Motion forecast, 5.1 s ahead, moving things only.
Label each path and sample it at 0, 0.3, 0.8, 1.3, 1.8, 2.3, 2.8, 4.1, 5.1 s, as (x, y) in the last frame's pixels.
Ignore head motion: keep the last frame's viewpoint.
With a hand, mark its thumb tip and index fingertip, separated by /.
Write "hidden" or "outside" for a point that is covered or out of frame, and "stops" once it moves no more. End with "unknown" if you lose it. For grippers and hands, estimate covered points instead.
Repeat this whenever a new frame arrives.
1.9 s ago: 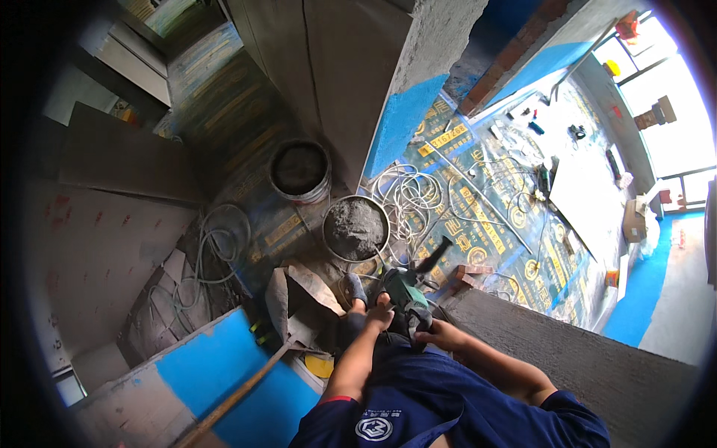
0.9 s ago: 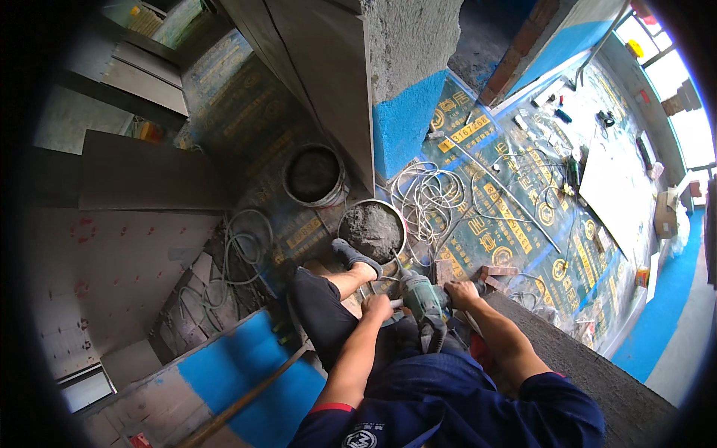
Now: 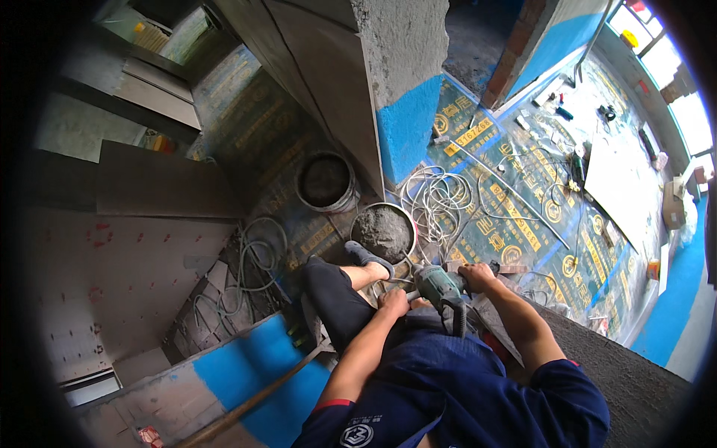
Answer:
green electric mortar mixer: (437, 286) (436, 286) (437, 286) (434, 289) (447, 300) (453, 300) (451, 295) (421, 269) (428, 260)
left hand: (407, 303)/(402, 299) (411, 304)/(402, 302) (419, 305)/(404, 304) (411, 313)/(403, 308) (419, 318)/(415, 314) (427, 321)/(421, 311) (429, 311)/(419, 312) (404, 294)/(407, 303) (408, 284)/(411, 293)
right hand: (466, 283)/(464, 277) (464, 279)/(462, 272) (465, 275)/(463, 268) (461, 280)/(459, 271) (474, 296)/(472, 288) (480, 295)/(477, 286) (480, 287)/(477, 278) (437, 240)/(435, 239) (446, 231)/(445, 231)

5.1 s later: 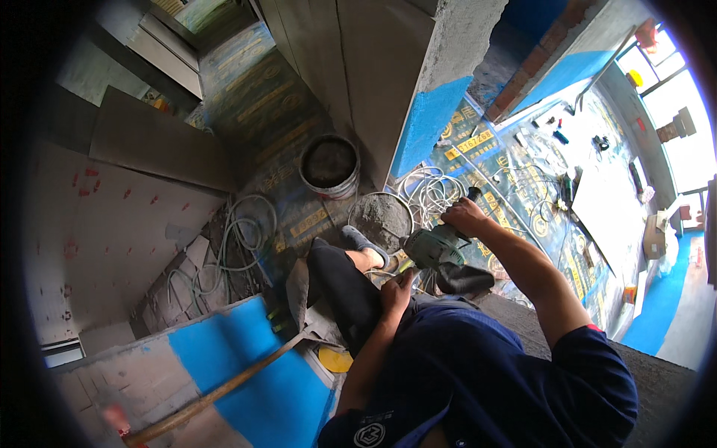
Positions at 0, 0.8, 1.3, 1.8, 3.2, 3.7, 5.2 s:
green electric mortar mixer: (431, 249) (430, 244) (435, 243) (446, 253) (442, 270) (442, 266) (435, 252)
right hand: (451, 223)/(451, 222) (446, 212)/(444, 213) (451, 212)/(450, 213) (472, 230)/(469, 227) (466, 254)/(461, 246) (465, 246)/(461, 243) (456, 229)/(454, 226)

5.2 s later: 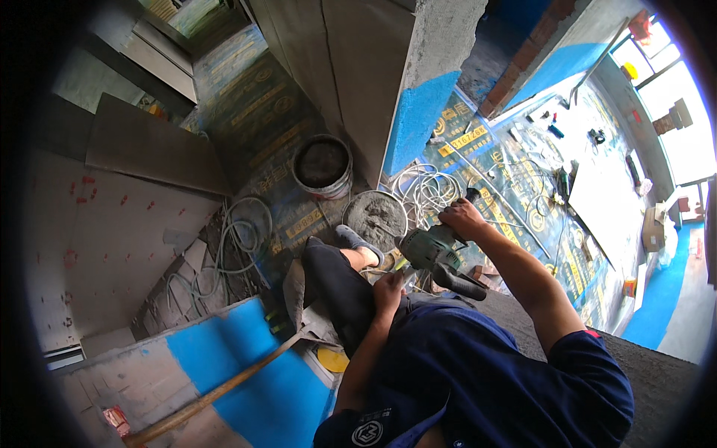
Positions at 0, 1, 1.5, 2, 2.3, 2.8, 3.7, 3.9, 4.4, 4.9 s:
green electric mortar mixer: (428, 249) (430, 251) (431, 252) (433, 256) (433, 255) (431, 260) (429, 271) (429, 271) (430, 270) (427, 265)
left hand: (399, 272)/(402, 284) (402, 272)/(403, 284) (402, 273)/(404, 284) (405, 274)/(405, 287) (404, 274)/(405, 288) (402, 278)/(403, 290) (388, 280)/(386, 291) (390, 284)/(388, 293) stops
right hand: (448, 224)/(447, 222) (450, 225)/(449, 222) (451, 225)/(451, 222) (455, 229)/(454, 225) (451, 224)/(452, 222) (453, 234)/(452, 232) (458, 263)/(454, 255) (458, 261)/(455, 254) (459, 258)/(455, 251) (452, 246)/(449, 241)

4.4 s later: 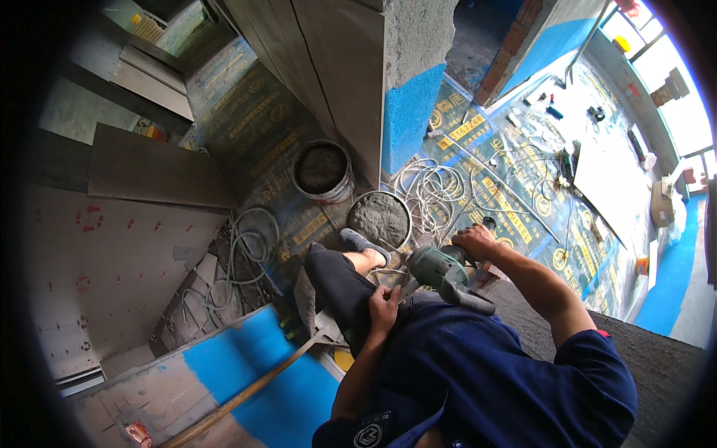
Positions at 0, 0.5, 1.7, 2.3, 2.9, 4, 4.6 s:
green electric mortar mixer: (435, 268) (431, 263) (408, 245) (409, 241) (418, 239) (448, 258) (451, 259)
left hand: (398, 286)/(395, 296) (397, 286)/(395, 296) (391, 284)/(394, 288) (398, 277)/(396, 285) (406, 271)/(402, 283) (408, 272)/(409, 278) (406, 271)/(409, 275)
right hand: (464, 253)/(459, 246) (455, 242)/(452, 237) (413, 208)/(411, 207) (416, 204)/(413, 203) (426, 201)/(426, 200) (477, 241)/(474, 237) (479, 244)/(477, 239)

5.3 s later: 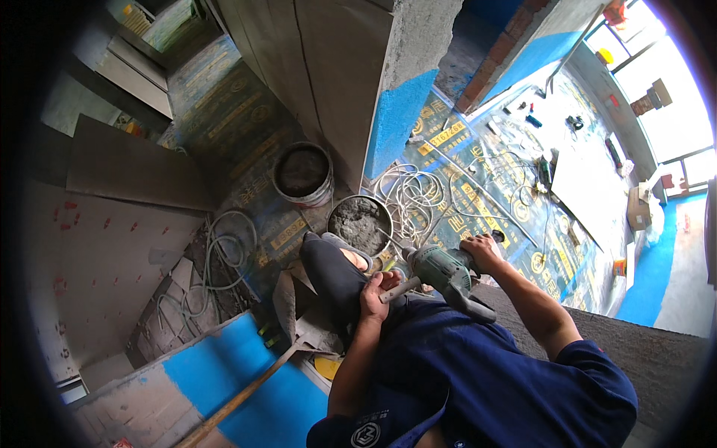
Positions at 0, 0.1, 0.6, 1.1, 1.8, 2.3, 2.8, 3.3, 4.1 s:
green electric mortar mixer: (440, 269) (440, 268) (436, 268) (434, 267) (430, 266) (423, 263) (420, 261) (417, 258) (410, 252)
left hand: (376, 274)/(388, 276) (375, 275)/(386, 280) (372, 279)/(373, 297) (367, 281)/(367, 298) (366, 287)/(366, 305) (364, 291)/(364, 307) (363, 296)/(362, 313) stops
right hand: (469, 258)/(465, 251) (468, 258)/(464, 251) (465, 255)/(462, 247) (462, 253)/(458, 247) (456, 248)/(453, 243) (450, 241)/(446, 236) (444, 235)/(440, 231) (439, 229)/(436, 226) (424, 219)/(422, 216)

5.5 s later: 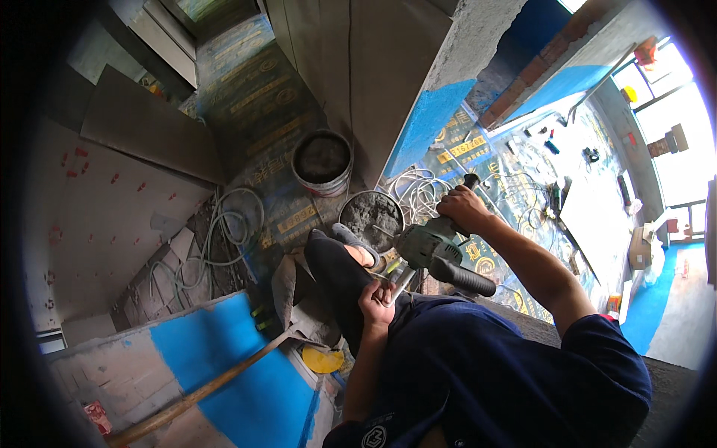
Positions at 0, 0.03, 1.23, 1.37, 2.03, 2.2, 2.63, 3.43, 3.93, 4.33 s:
green electric mortar mixer: (426, 246) (426, 246) (441, 253) (441, 253) (441, 258) (439, 259) stops
left hand: (375, 280)/(373, 297) (375, 279)/(373, 297) (386, 277)/(379, 293) (385, 277)/(379, 294) (386, 278)/(398, 276) (392, 282)/(405, 275) (405, 293)/(415, 287) stops
right hand: (448, 215)/(446, 213) (448, 215)/(447, 212) (465, 225)/(464, 223) (466, 226)/(464, 224) (466, 231)/(465, 229) (464, 232)/(464, 230) (466, 238)/(466, 236) (459, 229)/(459, 226) (458, 228)/(459, 225) (459, 234)/(461, 232)

